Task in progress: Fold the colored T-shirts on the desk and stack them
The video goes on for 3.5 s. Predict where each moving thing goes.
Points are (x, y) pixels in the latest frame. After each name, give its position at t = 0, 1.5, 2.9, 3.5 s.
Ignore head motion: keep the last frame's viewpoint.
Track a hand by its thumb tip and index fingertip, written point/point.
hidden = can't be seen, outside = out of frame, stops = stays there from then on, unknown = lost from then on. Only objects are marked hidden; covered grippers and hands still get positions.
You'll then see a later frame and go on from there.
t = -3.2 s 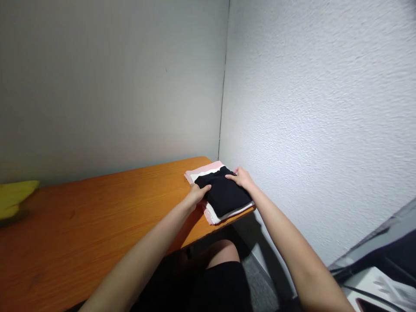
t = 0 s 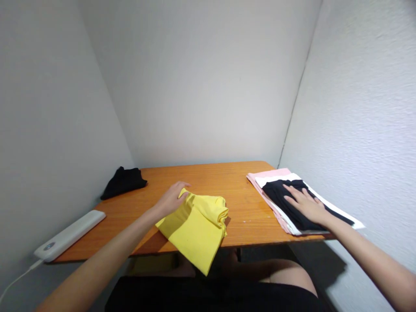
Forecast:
yellow T-shirt: (196, 227) (187, 244) (181, 243) (200, 215)
left hand: (188, 193)/(191, 188) (195, 208)/(193, 215) (89, 155)/(99, 158) (179, 186)/(178, 180)
right hand: (289, 197)/(286, 186) (208, 215)/(213, 225) (278, 133)/(276, 132) (218, 183)/(221, 176)

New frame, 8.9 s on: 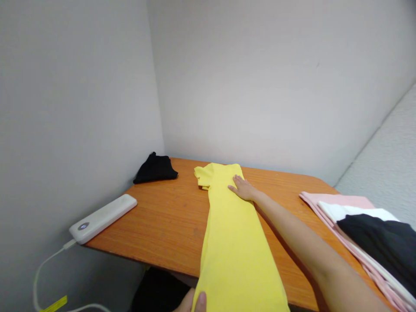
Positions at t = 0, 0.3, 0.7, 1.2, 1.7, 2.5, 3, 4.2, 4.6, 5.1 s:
yellow T-shirt: (234, 238) (232, 233) (227, 222) (226, 218) (225, 217) (229, 217) (233, 215) (242, 250) (261, 284) (265, 255)
right hand: (228, 187)/(233, 178) (216, 181)/(221, 170) (209, 183)/(213, 174) (210, 184)/(215, 173) unknown

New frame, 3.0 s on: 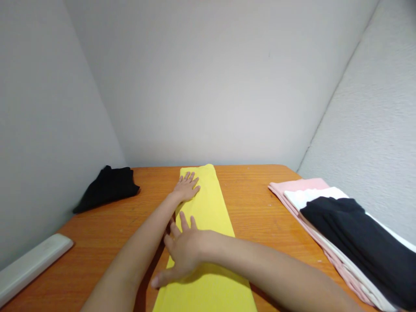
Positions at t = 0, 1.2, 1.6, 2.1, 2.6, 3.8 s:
yellow T-shirt: (205, 227) (208, 275) outside (222, 295) (210, 232) (210, 232)
left hand: (199, 187)/(198, 179) outside outside (178, 249)/(180, 248) (185, 197)/(184, 195) (203, 214)/(199, 197)
right hand: (155, 287)/(162, 228) outside outside (276, 263)/(263, 261) (227, 196)/(232, 204) unknown

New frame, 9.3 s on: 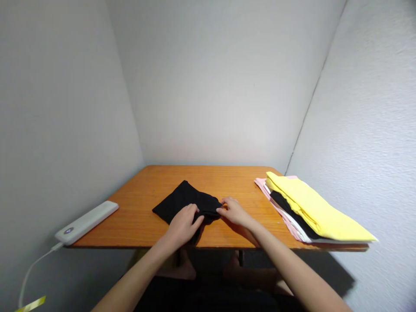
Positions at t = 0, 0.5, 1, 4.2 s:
black T-shirt with white logo: (187, 205) (196, 208) (205, 214) (233, 226)
left hand: (203, 218)/(198, 217) (183, 209)/(183, 208) (209, 193)/(210, 191) (172, 156)/(166, 159)
right hand: (219, 209)/(220, 207) (216, 200)/(216, 196) (225, 185)/(221, 185) (285, 144)/(294, 147)

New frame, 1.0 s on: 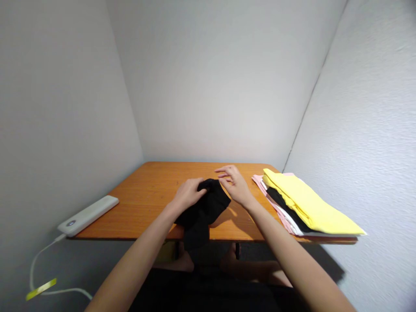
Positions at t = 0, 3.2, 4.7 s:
black T-shirt with white logo: (203, 208) (229, 219) (205, 207)
left hand: (207, 189)/(208, 186) (171, 152)/(165, 155) (185, 180)/(184, 172)
right hand: (223, 181)/(219, 180) (281, 141)/(291, 144) (218, 178)/(220, 171)

